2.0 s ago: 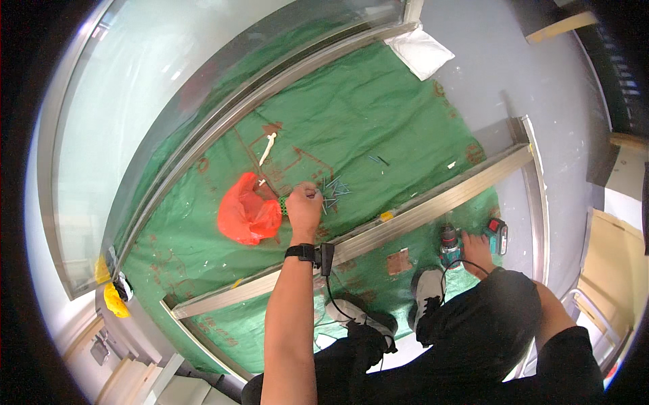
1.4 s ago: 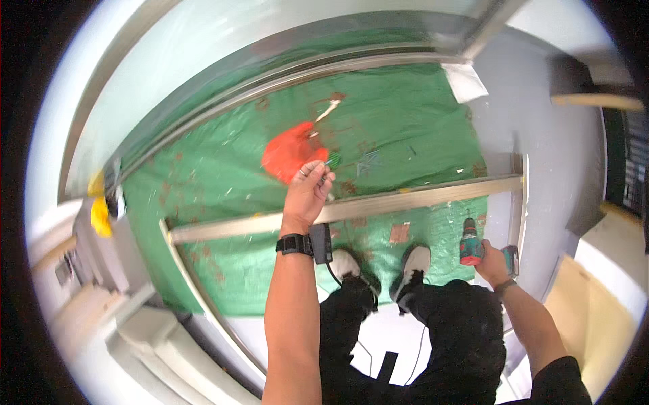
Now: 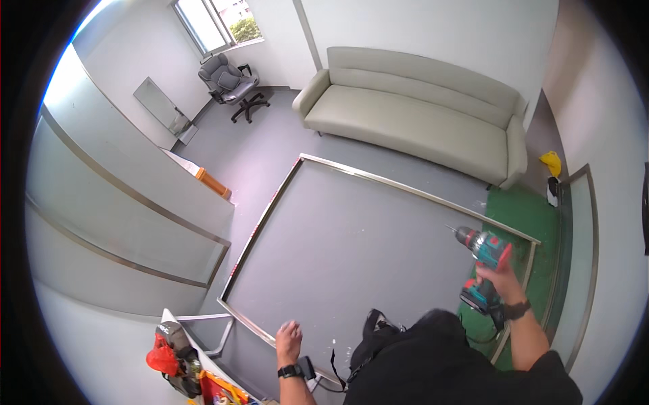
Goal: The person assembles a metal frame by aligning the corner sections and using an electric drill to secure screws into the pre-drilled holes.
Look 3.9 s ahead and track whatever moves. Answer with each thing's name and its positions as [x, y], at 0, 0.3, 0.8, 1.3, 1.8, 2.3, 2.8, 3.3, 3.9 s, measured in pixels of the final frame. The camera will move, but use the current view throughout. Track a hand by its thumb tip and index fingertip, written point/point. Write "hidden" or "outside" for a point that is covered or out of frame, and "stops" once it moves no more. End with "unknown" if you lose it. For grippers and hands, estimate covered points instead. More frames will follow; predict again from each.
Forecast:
teal and red cordless drill: [487, 261] [325, 177] [231, 123] [216, 104] [224, 88] [240, 99] [278, 131] [283, 137] hidden
large rectangular metal frame: [375, 253] [375, 253] [375, 253] [375, 253] [375, 253] [375, 253] [285, 178] [307, 183] [334, 186]
blue metal screw: hidden [251, 218] [206, 143] [206, 111] [227, 83] [252, 108] [283, 142] [292, 150] hidden
left hand: [295, 328]/[295, 328] [249, 218]/[251, 218] [205, 142]/[207, 141] [204, 111]/[206, 111] [223, 90]/[228, 95] [238, 111]/[242, 107] [273, 140]/[276, 135] [281, 149]/[285, 144] [309, 171]/[312, 169]
right hand: [484, 273]/[485, 267] [328, 196]/[320, 196] [237, 135]/[235, 140] [217, 118]/[221, 115] [224, 108]/[231, 94] [236, 120]/[242, 118] [274, 176]/[280, 182] [281, 188]/[287, 191] [287, 188]/[287, 189]

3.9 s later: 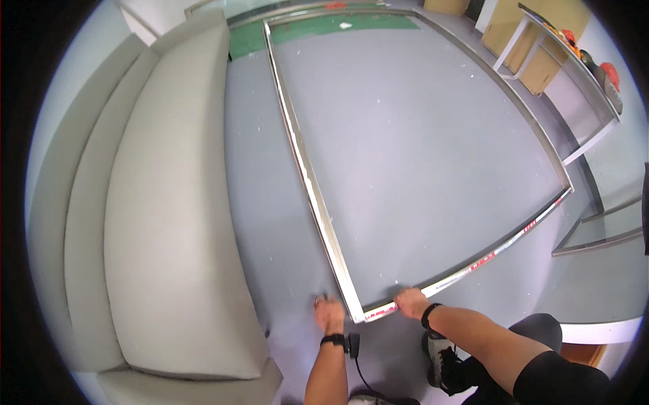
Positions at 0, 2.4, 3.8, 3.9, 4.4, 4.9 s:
large rectangular metal frame: [322, 218] [338, 276] [342, 270] [341, 270] [345, 269] [339, 266]
left hand: [331, 299]/[323, 303] [338, 293]/[351, 291] [344, 289]/[348, 289] [343, 290]/[347, 290] [350, 288]/[351, 286] [345, 293]/[361, 293]

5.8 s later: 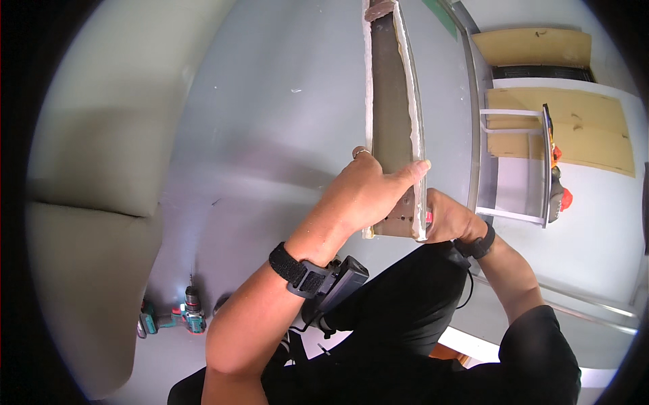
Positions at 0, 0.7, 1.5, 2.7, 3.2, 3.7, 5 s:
large rectangular metal frame: [394, 122] [432, 123] [431, 126] [429, 126] [428, 127] [430, 130] [451, 127]
left hand: [419, 165]/[381, 183] [469, 177]/[420, 186] [465, 179]/[418, 189] [466, 186]/[396, 175] [469, 187]/[395, 178] [473, 190]/[400, 179] [479, 177]/[425, 181]
right hand: [410, 234]/[402, 219] [426, 249]/[440, 208] [425, 258]/[434, 220] [427, 248]/[428, 230] [425, 247]/[427, 229] [426, 251]/[431, 235] [459, 263]/[468, 221]

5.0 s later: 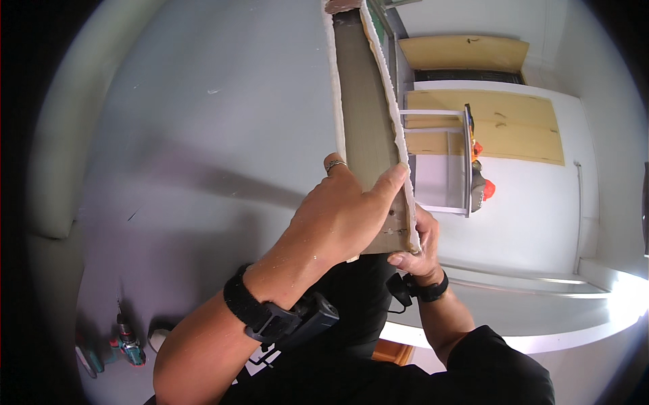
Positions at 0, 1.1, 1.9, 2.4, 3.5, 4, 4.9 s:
teal and red cordless drill: [120, 347] [120, 347] [120, 347] [120, 347] [187, 311] [201, 292] [197, 267]
large rectangular metal frame: [367, 122] [369, 131] [381, 139] [358, 131] [308, 146] [305, 144] [299, 151]
blue metal screw: [119, 302] [119, 302] [119, 302] [119, 302] [273, 250] [288, 245] [283, 243]
left hand: [398, 170]/[340, 179] [353, 175]/[333, 190] [219, 315]/[208, 294] [98, 366]/[83, 346] [211, 351]/[183, 327] [227, 330]/[207, 310] [224, 314]/[199, 294]
right hand: [385, 259]/[389, 216] [375, 237]/[392, 222] [387, 222]/[402, 197] [377, 219]/[385, 195] [309, 246]/[335, 236] [310, 244]/[336, 235] [305, 248]/[327, 235]

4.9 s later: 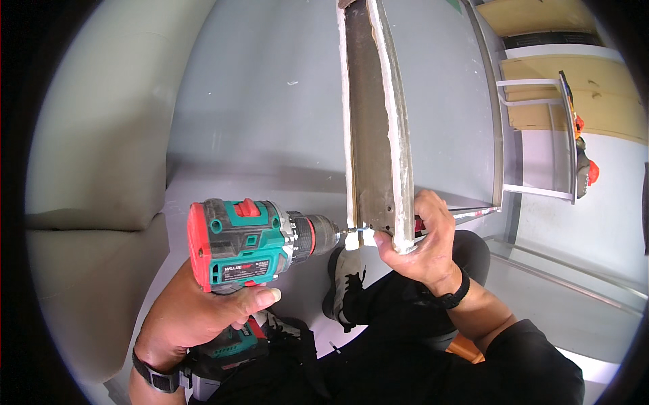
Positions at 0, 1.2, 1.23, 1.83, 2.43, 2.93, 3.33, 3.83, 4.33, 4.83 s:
teal and red cordless drill: [249, 251] [240, 230] [239, 229] [252, 212] [259, 199] [259, 204] [261, 211] [223, 276] [193, 318] [195, 298]
large rectangular metal frame: [375, 132] [371, 133] [371, 133] [372, 135] [373, 133] [374, 130] [377, 127] [355, 132] [357, 120] [375, 126]
blue metal screw: [360, 229] [354, 224] [355, 224] [357, 223] [361, 218] [356, 219] [354, 220] [351, 221] [364, 208] [376, 225]
left hand: [277, 296]/[260, 274] [281, 294]/[272, 270] [281, 294]/[272, 271] [278, 289]/[268, 267] [285, 286]/[271, 283] [292, 281]/[277, 285] [297, 279]/[284, 284] [269, 320]/[257, 285] [214, 323]/[213, 301] [212, 290]/[206, 271]
right hand: [386, 234]/[409, 222] [379, 234]/[407, 224] [379, 233]/[407, 223] [384, 232]/[404, 217] [382, 231]/[411, 221] [384, 228]/[412, 218] [387, 228]/[415, 216] [364, 236]/[388, 218] [368, 224]/[387, 209] [391, 254]/[410, 222]

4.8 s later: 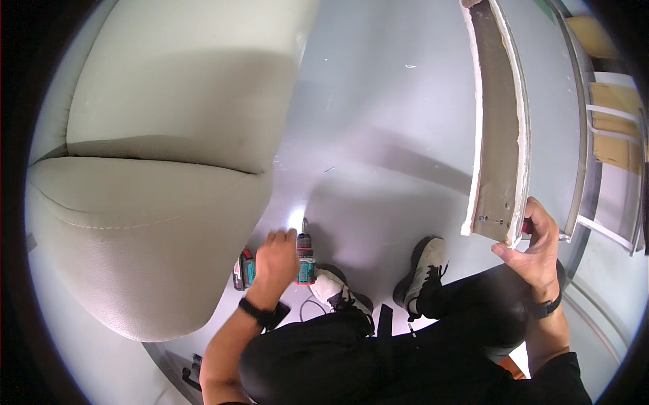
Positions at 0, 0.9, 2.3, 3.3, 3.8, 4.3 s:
large rectangular metal frame: [500, 127] [512, 131] [525, 128] [540, 123] stops
blue metal screw: [482, 219] [493, 221] [510, 224] hidden hidden hidden
blue metal screw: [330, 169] [324, 161] [519, 210] [541, 212] hidden hidden
left hand: [294, 250]/[294, 231] [320, 177]/[323, 169] [519, 200]/[515, 203] [533, 212]/[526, 214] [538, 202]/[537, 195] [539, 228]/[546, 220]
right hand: [494, 247]/[513, 222] [541, 243]/[528, 212] [571, 176]/[534, 188] [541, 263]/[523, 201] [544, 265]/[526, 204] [537, 263]/[525, 209]

